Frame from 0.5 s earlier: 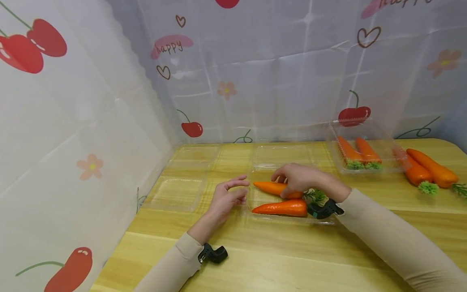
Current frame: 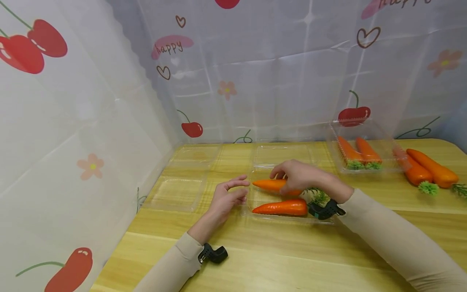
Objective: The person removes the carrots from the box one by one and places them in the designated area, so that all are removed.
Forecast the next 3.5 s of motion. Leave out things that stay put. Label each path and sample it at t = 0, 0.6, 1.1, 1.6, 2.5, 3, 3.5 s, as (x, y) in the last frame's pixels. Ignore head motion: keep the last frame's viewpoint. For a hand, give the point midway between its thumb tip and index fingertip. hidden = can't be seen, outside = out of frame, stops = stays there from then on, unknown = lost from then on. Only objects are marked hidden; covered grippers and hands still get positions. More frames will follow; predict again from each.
light orange toy carrot: (279, 187) (281, 182) (289, 178) (297, 173) (333, 167) (363, 160) (389, 152)
right hand: (277, 187) (280, 183) (287, 178) (294, 171) (330, 164) (359, 157) (386, 146)

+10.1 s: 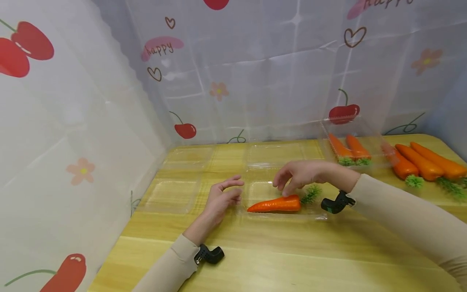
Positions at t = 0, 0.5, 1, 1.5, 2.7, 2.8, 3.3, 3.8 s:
dark orange toy carrot: (278, 205) (278, 205) (278, 206) (278, 206) (277, 180) (278, 177) (293, 168) (317, 160)
right hand: (281, 191) (278, 195) (279, 203) (279, 203) (278, 180) (280, 176) (295, 166) (320, 156)

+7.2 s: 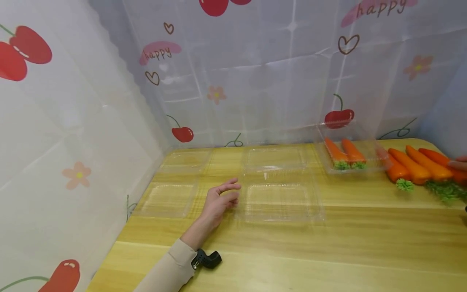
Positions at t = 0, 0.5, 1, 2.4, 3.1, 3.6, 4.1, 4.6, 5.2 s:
clear plastic clamshell box: (277, 183) (277, 183) (277, 183) (275, 185) (262, 183) (248, 183) (238, 183) (234, 182) (232, 183)
left hand: (242, 190) (242, 191) (242, 191) (239, 190) (226, 186) (213, 184) (203, 184) (199, 183) (205, 178)

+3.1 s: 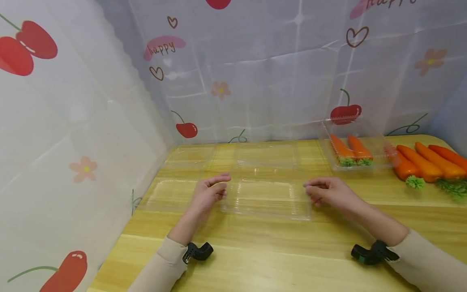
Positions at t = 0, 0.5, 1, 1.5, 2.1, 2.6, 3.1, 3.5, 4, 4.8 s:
clear plastic clamshell box: (266, 180) (252, 180) (241, 179) (237, 178) stops
clear clamshell box with two carrots: (355, 146) (355, 146) (355, 146) (355, 146) (355, 146) (355, 146) (355, 146) (356, 147) (356, 149) (351, 159)
left hand: (230, 182) (217, 180) (207, 180) (203, 179) (209, 174) (238, 172) (255, 171) (267, 174) (275, 178) (289, 184)
right hand: (306, 187) (290, 188) (277, 188) (270, 187) (276, 185) (302, 180) (336, 170) (339, 168) (339, 172) (355, 187)

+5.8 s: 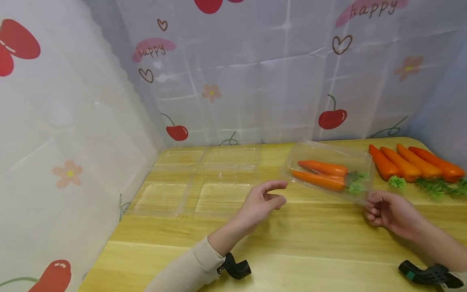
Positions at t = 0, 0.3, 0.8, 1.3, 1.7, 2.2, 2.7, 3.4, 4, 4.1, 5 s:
clear clamshell box with two carrots: (331, 172) (331, 176) (336, 184) (334, 182) (334, 181) (334, 182) (333, 183) (334, 183) (336, 183) (336, 182) (335, 176)
left hand: (290, 191) (292, 195) (296, 201) stops

